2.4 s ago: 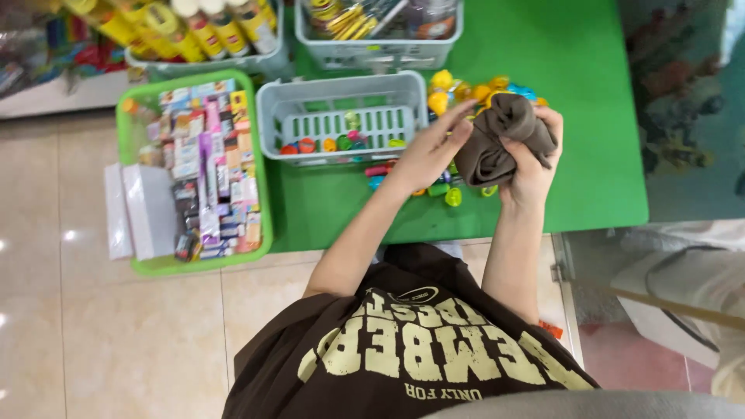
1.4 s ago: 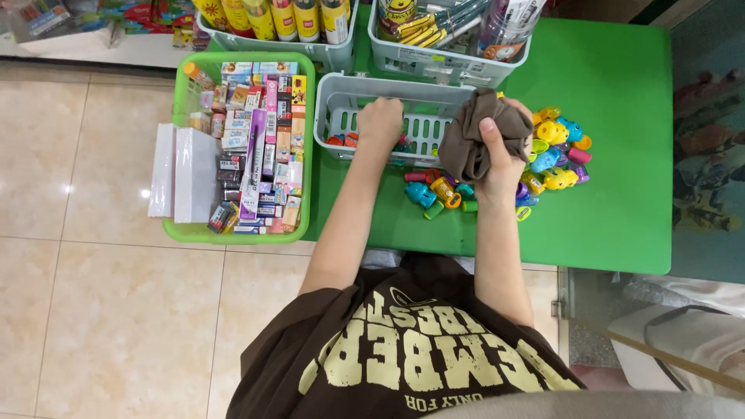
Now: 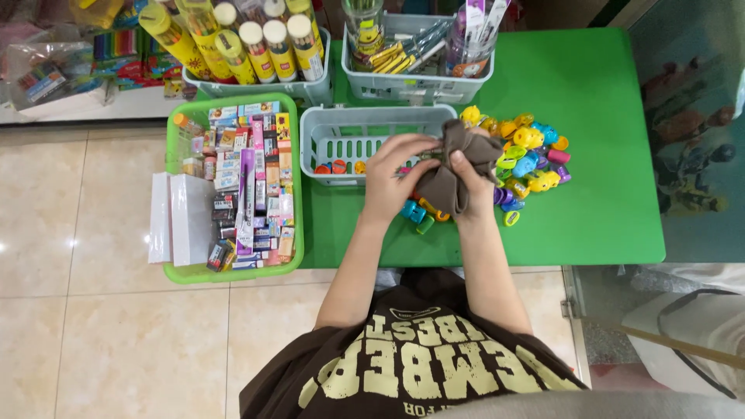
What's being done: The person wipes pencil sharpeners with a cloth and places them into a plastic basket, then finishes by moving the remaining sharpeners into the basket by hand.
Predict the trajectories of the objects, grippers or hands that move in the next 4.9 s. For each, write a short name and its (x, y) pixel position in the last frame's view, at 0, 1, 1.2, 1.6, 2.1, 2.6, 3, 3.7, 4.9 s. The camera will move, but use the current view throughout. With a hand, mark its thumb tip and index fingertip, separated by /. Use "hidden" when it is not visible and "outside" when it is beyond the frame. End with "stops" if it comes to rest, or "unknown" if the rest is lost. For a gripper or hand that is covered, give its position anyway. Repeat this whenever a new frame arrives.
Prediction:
brown cloth: (455, 165) (465, 175) (467, 181) (459, 192) (459, 197) (491, 186) (540, 188) (531, 172) (453, 178)
translucent yellow-green pencil sharpener: (435, 151) (436, 154) (434, 159) (433, 167) (432, 176) (482, 167) (500, 147) hidden hidden
green pencil sharpener: (371, 164) (371, 164) (371, 164) (371, 164) (371, 164) (371, 164) (371, 164) (371, 164) (439, 173)
left hand: (436, 162)/(432, 142) (431, 166)/(428, 145) (443, 183)/(441, 143) (428, 190)/(430, 178) (426, 192)/(428, 179) (473, 179)/(470, 160) (487, 158)/(484, 141) (466, 150)/(464, 134) (433, 169)/(424, 165)
right hand: (457, 157)/(472, 134) (444, 177)/(478, 155) (452, 180)/(484, 153) (443, 201)/(457, 147) (443, 201)/(451, 178) (500, 177)/(499, 155) (545, 170)/(553, 155) (542, 162)/(556, 141) (439, 182)/(455, 145)

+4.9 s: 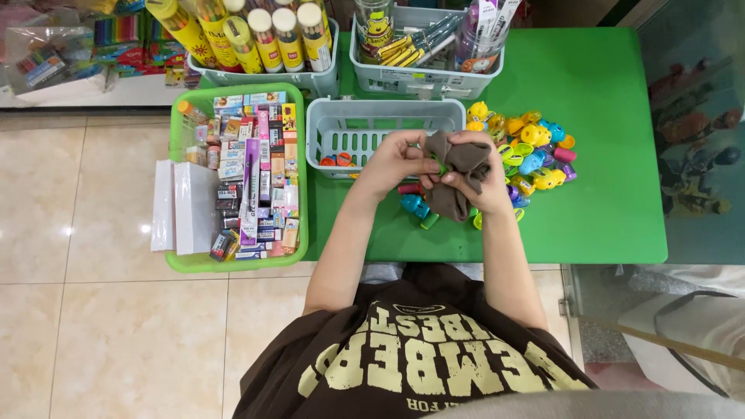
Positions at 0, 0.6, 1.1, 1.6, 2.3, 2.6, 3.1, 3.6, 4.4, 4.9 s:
brown cloth: (455, 172) (471, 173) (469, 173) (490, 163) (486, 170) (481, 166) (559, 169) (533, 155) (487, 134) (459, 174)
green pencil sharpener: (441, 168) hidden hidden (452, 153) (457, 151) (454, 141) (527, 151) hidden hidden hidden
teal pencil sharpener: (392, 158) (392, 158) (392, 158) (392, 158) (392, 158) (392, 158) (392, 158) (400, 152) (411, 142) (441, 170)
left hand: (436, 163)/(426, 159) (443, 161)/(447, 151) (443, 157)/(448, 148) (441, 153)/(449, 145) (449, 159)/(458, 136) (456, 155)/(454, 131) (523, 157)/(527, 146) (431, 132)/(432, 116) (412, 160)/(414, 137) (435, 160)/(418, 158)
right hand: (442, 176)/(458, 139) (446, 174)/(468, 155) (443, 169)/(464, 157) (477, 168)/(491, 138) (464, 164)/(490, 142) (466, 158)/(482, 146) (559, 152)/(582, 149) (546, 149)/(568, 132) (496, 121)/(513, 99) (435, 185)/(442, 141)

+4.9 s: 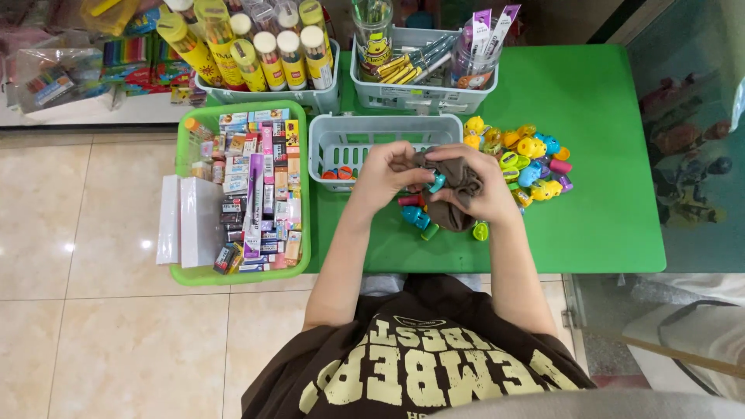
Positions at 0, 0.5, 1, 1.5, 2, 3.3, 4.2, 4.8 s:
brown cloth: (452, 186) (463, 184) (452, 191) (457, 181) (452, 180) (456, 177) (480, 190) (570, 182)
teal pencil sharpener: (435, 182) (427, 160) (430, 180) (432, 155) hidden (443, 161) (481, 157) (520, 129)
left hand: (429, 172)/(412, 170) (424, 172)/(414, 158) (420, 186)/(413, 159) (445, 182)/(440, 140) (428, 155)/(436, 133) (440, 173)/(431, 157) (464, 167)/(476, 144) (512, 143)/(518, 122)
right hand: (429, 197)/(435, 154) (433, 183)/(456, 159) (431, 200)/(439, 164) (439, 176)/(454, 160) (443, 173)/(464, 154) (461, 169)/(470, 148) (463, 172)/(491, 159) (586, 188)/(598, 166)

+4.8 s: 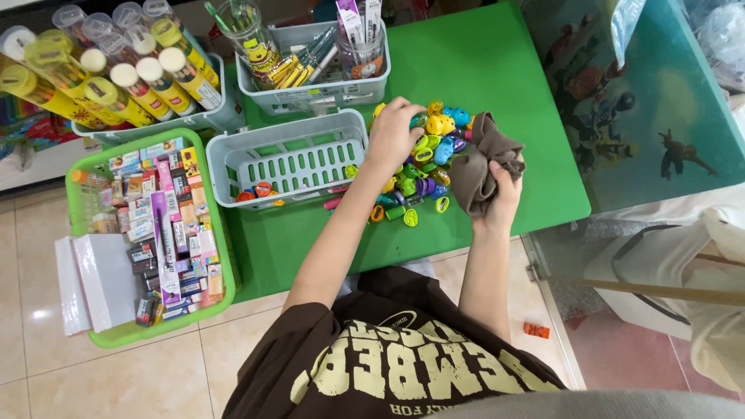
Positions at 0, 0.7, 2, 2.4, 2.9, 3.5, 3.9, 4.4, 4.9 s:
brown cloth: (482, 162) (439, 154) (367, 178) (370, 181) (380, 172) (377, 189) (372, 187) (359, 200) (469, 171)
teal pencil sharpener: (417, 120) hidden (407, 132) stops
bright pink pencil sharpener: hidden hidden (360, 167) (365, 172) (380, 161) (361, 175) (349, 176) (339, 149) (408, 149)
left hand: (422, 132)/(423, 109) (331, 157)/(323, 145) (355, 166)/(354, 153) (364, 174)/(372, 147) (376, 192)/(352, 149) (351, 182)/(339, 176) (359, 198)/(343, 166) (344, 163)/(333, 142) (409, 160)/(405, 144)
right hand: (496, 166)/(506, 140) (452, 154)/(455, 128) (351, 178)/(363, 146) (364, 176)/(382, 155) (389, 166)/(404, 145) (361, 183)/(379, 157) (364, 177)/(368, 147) (362, 171)/(364, 162) (500, 169)/(486, 144)

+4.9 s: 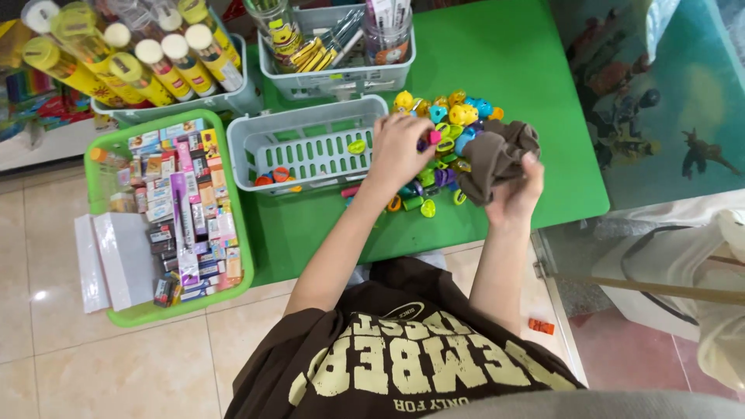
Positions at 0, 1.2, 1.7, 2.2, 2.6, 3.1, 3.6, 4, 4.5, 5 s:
brown cloth: (495, 158) (418, 140) (380, 185) (378, 184) (391, 184) (388, 191) (434, 181) (523, 158) (499, 152) (411, 136)
bright pink pencil sharpener: (432, 137) hidden hidden (444, 151) stops
lime oval pencil sharpener: (356, 147) (364, 137) (368, 144) (373, 153) (375, 158) (378, 160) (413, 160) (459, 136) stops
left hand: (433, 148)/(429, 132) (366, 155)/(359, 136) (371, 170)/(373, 162) (383, 175)/(374, 145) (380, 176)/(374, 150) (387, 172)/(371, 159) (415, 178)/(409, 153) (459, 150)/(453, 132) (449, 149)/(446, 125) (334, 180)/(336, 166)
right hand: (527, 156)/(512, 133) (465, 118)/(447, 116) (366, 180)/(368, 154) (378, 179)/(386, 133) (382, 169)/(392, 143) (390, 169)/(393, 143) (451, 148)/(442, 139) (549, 146)/(553, 126) (520, 152)/(534, 129) (431, 127)/(429, 99)

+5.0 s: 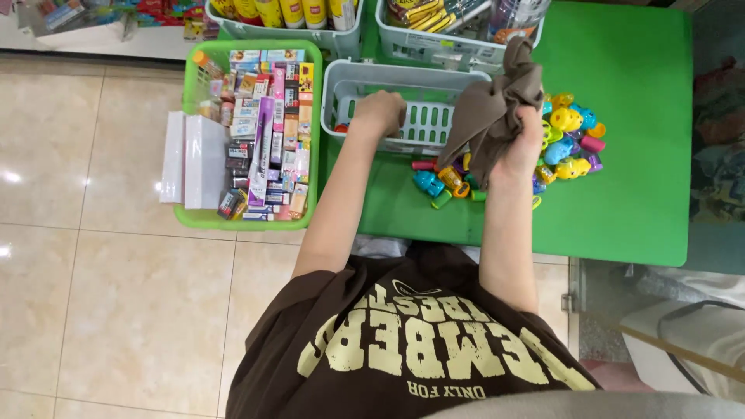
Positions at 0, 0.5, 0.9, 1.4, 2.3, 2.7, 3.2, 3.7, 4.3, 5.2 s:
brown cloth: (494, 112) (489, 128) (462, 148) (471, 143) (461, 160) (483, 137) (505, 157) (590, 171) (525, 121) (453, 102)
translucent mauve pencil sharpener: hidden (449, 125) (467, 119) (465, 125) (458, 126) (472, 115) (493, 138) hidden hidden hidden
left hand: (393, 139)/(398, 125) (448, 144)/(449, 118) (462, 131)/(465, 106) (461, 132)/(463, 123) (454, 133)/(450, 118) (466, 135)/(462, 119) (487, 151)/(483, 136) (516, 125)/(524, 110) (519, 139)/(519, 95) (379, 107)/(383, 106)
right hand: (520, 107)/(527, 76) (559, 111)/(522, 87) (469, 135)/(482, 98) (469, 130)/(483, 117) (463, 149)/(476, 111) (485, 120)/(505, 102) (509, 144)/(518, 130) (639, 166)/(635, 143) (549, 142)/(567, 102) (457, 89)/(474, 74)

